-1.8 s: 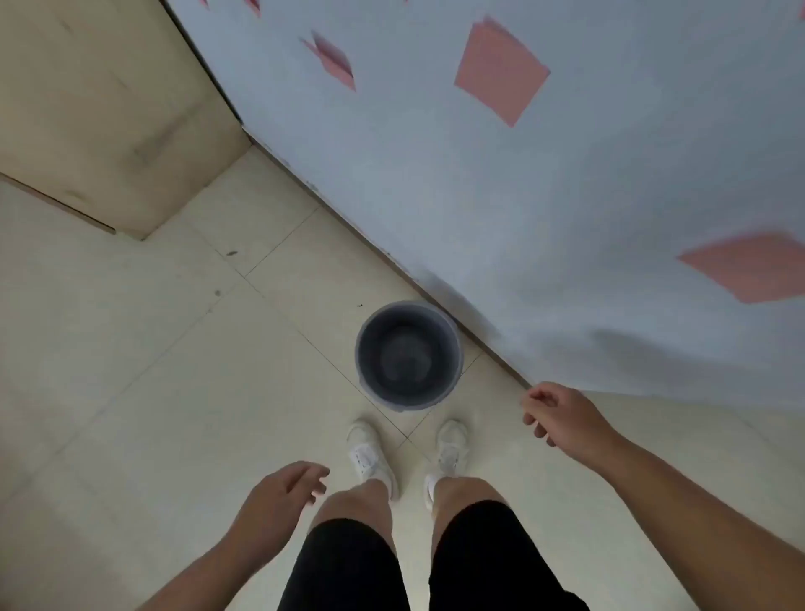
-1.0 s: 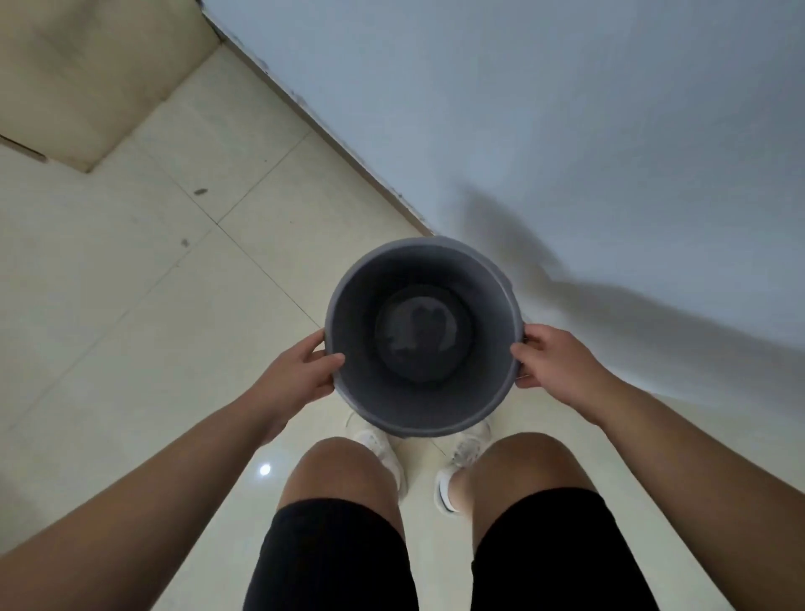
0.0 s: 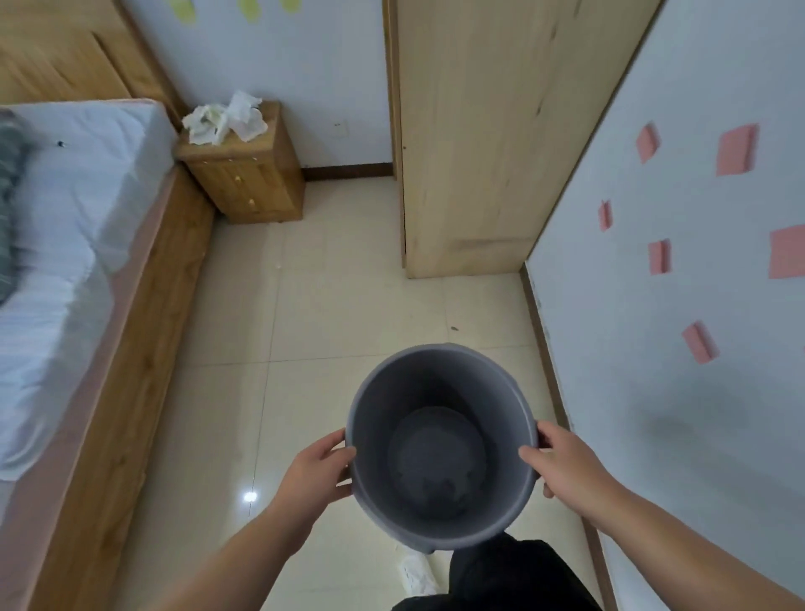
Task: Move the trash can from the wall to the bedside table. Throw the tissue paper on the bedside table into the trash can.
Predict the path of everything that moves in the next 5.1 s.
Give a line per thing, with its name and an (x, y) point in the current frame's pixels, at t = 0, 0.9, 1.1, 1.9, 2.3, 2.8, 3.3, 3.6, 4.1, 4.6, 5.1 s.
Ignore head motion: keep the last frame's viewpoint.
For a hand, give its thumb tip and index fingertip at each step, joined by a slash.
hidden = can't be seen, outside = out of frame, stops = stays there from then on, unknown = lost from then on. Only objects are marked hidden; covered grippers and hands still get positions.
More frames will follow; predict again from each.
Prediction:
gray plastic trash can: (441, 447) (267, 235) (233, 195) (183, 104) (173, 109) (229, 191) (237, 209) stops
left hand: (353, 454)/(367, 437) (204, 267)/(209, 259) (169, 220)/(176, 211) (131, 119)/(136, 117) (128, 118)/(133, 120) (201, 204)/(204, 204) (212, 219)/(212, 218) (200, 188)/(204, 192) (162, 123)/(166, 123) (220, 109)/(222, 108) (229, 129)/(215, 126)
right hand: (520, 450)/(514, 440) (323, 213)/(316, 213) (290, 176)/(281, 175) (227, 89)/(227, 92) (211, 95)/(211, 99) (256, 181)/(253, 182) (261, 201)/(257, 201) (247, 173)/(247, 173) (226, 92)/(224, 97) (244, 90)/(243, 97) (246, 102)/(247, 108)

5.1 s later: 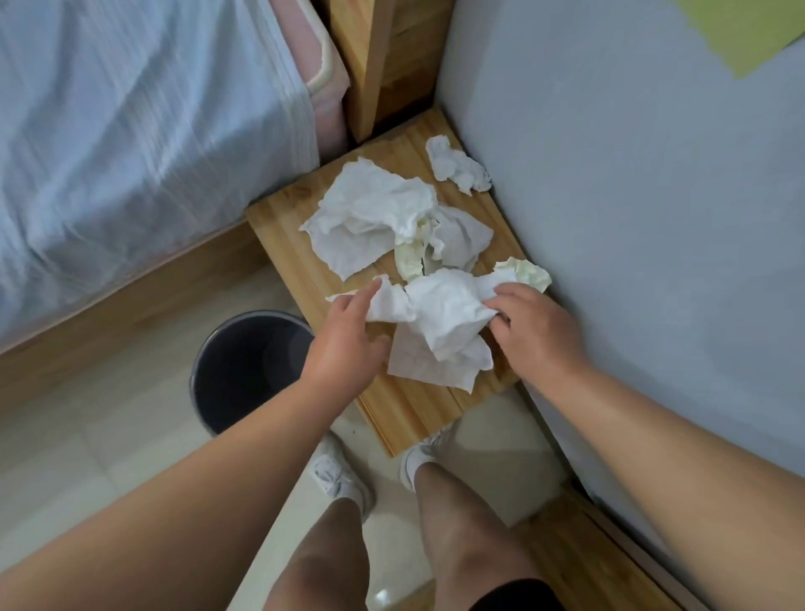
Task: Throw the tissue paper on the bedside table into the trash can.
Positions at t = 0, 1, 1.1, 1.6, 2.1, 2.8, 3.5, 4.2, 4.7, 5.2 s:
long twisted white tissue: (384, 301) (215, 430) (217, 430) (259, 379) hidden hidden hidden hidden hidden hidden
large white tissue: (450, 306) (264, 415) (261, 411) (260, 355) hidden hidden hidden hidden hidden hidden
wrinkled white tissue: (380, 198) (380, 198) (380, 198) (380, 198) (380, 198) (394, 206) (191, 361) (230, 396) hidden hidden
thin white tissue sheet: (436, 359) (436, 359) (436, 359) (436, 359) (436, 359) (447, 315) (279, 358) (262, 387) hidden hidden
left hand: (382, 333)/(377, 276) (205, 443)/(221, 463) (205, 439)/(225, 450) (246, 411)/(256, 407) (400, 286)/(375, 223) (368, 233)/(375, 247) (193, 396)/(209, 404) (236, 433)/(233, 420) (295, 344)/(296, 329) (387, 288)/(388, 237)
right hand: (502, 313)/(491, 307) (300, 390)/(282, 381) (292, 394)/(279, 382) (307, 396)/(301, 379) (458, 390)/(454, 315) (489, 305)/(477, 290) (314, 346)/(313, 344) (283, 389)/(297, 354) (339, 324)/(339, 296) (423, 280)/(420, 227)

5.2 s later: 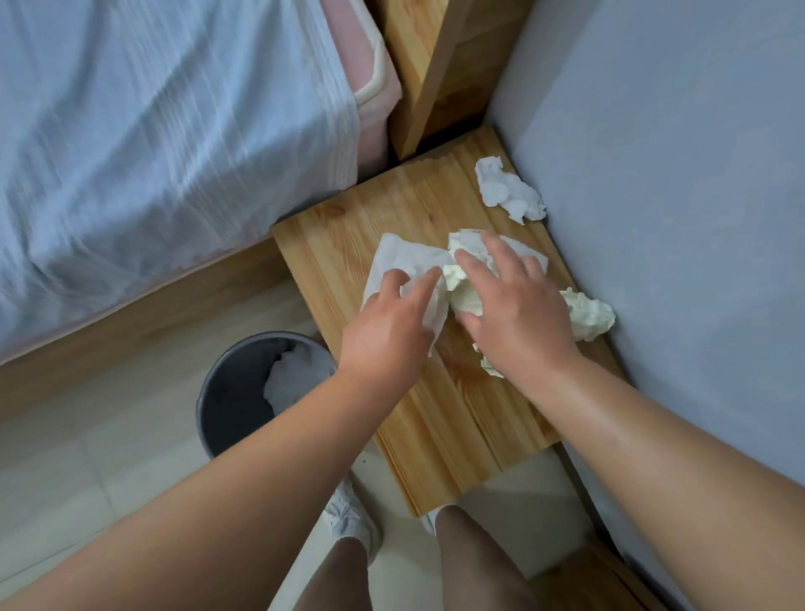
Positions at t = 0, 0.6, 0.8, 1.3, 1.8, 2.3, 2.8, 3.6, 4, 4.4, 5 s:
small white tissue scrap: (414, 286) (398, 304) (346, 338) (218, 447) (247, 415) hidden hidden hidden hidden hidden hidden
crumpled pale green paper: (462, 289) (473, 299) (452, 290) (262, 424) (267, 398) hidden hidden hidden hidden hidden hidden
creased white tissue: (516, 253) (516, 253) (516, 253) (516, 253) (516, 253) (516, 253) (470, 287) (318, 334) (203, 439) (221, 429) hidden
pale green paper wad: (488, 364) (488, 364) (488, 364) (488, 364) (488, 364) (488, 364) (494, 367) (447, 390) (269, 426) (251, 422) hidden
left hand: (425, 323)/(430, 266) (387, 311)/(395, 309) (332, 344)/(341, 341) (202, 451)/(210, 447) (220, 437)/(234, 429) (399, 326)/(390, 293) (447, 285)/(456, 260) (293, 335)/(320, 344) (184, 447)/(211, 459) (213, 447)/(225, 446) (365, 358)/(372, 340)
right hand: (467, 316)/(468, 257) (508, 278)/(510, 257) (491, 263)/(495, 253) (281, 396)/(279, 395) (282, 417)/(292, 376) (464, 339)/(479, 299) (481, 382)/(489, 351) (424, 402)/(437, 363) (254, 441)/(267, 399) (255, 439)/(267, 383) (467, 366)/(464, 338)

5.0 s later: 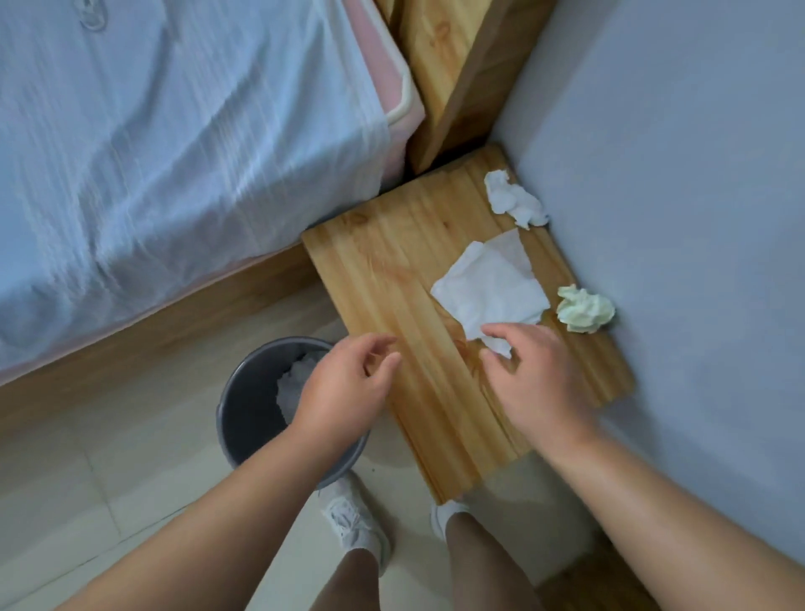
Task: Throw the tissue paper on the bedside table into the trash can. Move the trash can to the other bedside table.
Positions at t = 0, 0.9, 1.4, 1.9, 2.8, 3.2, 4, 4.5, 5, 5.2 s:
gray plastic trash can: (293, 413) (293, 413) (293, 413) (293, 413) (293, 413) (293, 413) (293, 413) (293, 413) (296, 415) (279, 441)
flat white tissue: (492, 289) (465, 316) (325, 379) (285, 426) (303, 393) (303, 393) (303, 393) (303, 393) (303, 393) hidden
pale green paper ball: (584, 309) (551, 364) (414, 389) (331, 409) hidden hidden (335, 382) (335, 382) (335, 382) hidden
small crumpled white tissue: (514, 200) (514, 200) (514, 200) (514, 200) (501, 197) (502, 223) (348, 396) (325, 407) (325, 407) hidden
left hand: (395, 347)/(399, 333) (464, 330)/(475, 334) (286, 395)/(298, 391) (242, 441)/(248, 435) (340, 358)/(358, 359) (367, 349)/(389, 352) (251, 460)/(274, 457) (207, 483)/(221, 483) (237, 453)/(232, 426) (206, 493)/(203, 457)
right hand: (487, 353)/(483, 328) (565, 372)/(551, 342) (408, 401)/(387, 369) (285, 434)/(291, 381) (512, 219)/(514, 185) (515, 226)/(512, 230) (331, 402)/(347, 412) (335, 427)/(343, 418) (353, 406)/(358, 394) (350, 419)/(347, 406)

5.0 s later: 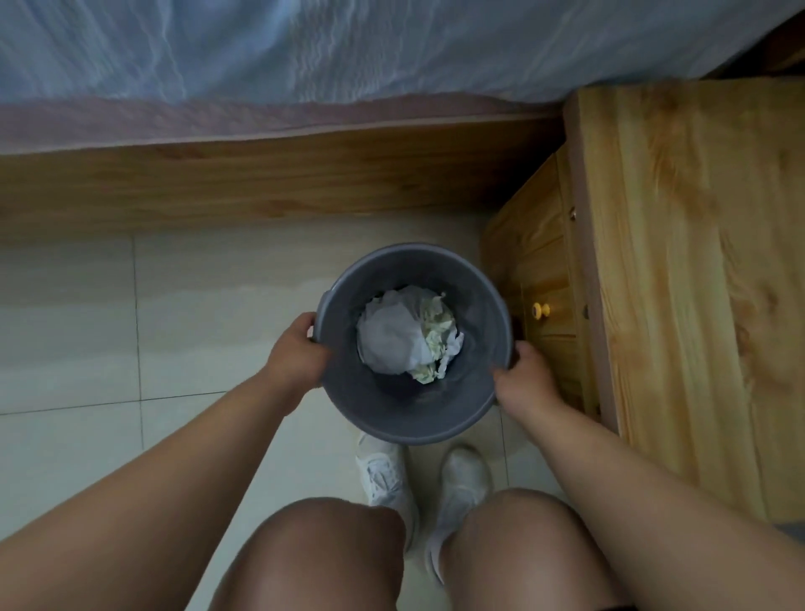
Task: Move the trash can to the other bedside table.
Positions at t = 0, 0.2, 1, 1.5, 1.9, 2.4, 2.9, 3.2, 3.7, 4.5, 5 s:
gray plastic trash can: (414, 343) (410, 361) hidden hidden hidden hidden hidden hidden hidden hidden hidden
left hand: (332, 356)/(331, 324) (303, 387)/(306, 342) unknown
right hand: (485, 360)/(492, 349) (509, 372)/(506, 355) unknown

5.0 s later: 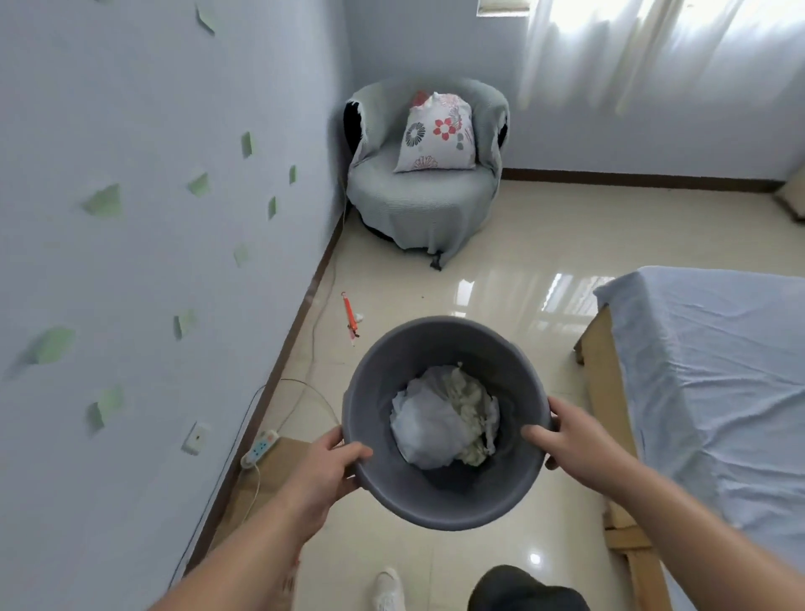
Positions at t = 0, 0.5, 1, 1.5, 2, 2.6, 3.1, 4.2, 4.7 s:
gray plastic trash can: (445, 422) (481, 296) (497, 195) (584, 145) (667, 109) (770, 103) outside outside outside
left hand: (371, 455)/(371, 431) (423, 298)/(429, 287) (451, 201)/(456, 196) (542, 140)/(552, 138) (626, 104)/(636, 103) (732, 96)/(742, 98) outside outside outside
right hand: (528, 432)/(523, 421) (530, 311)/(528, 308) (537, 202)/(538, 203) (612, 156)/(617, 159) (696, 119)/(700, 121) (789, 110)/(795, 112) outside outside outside

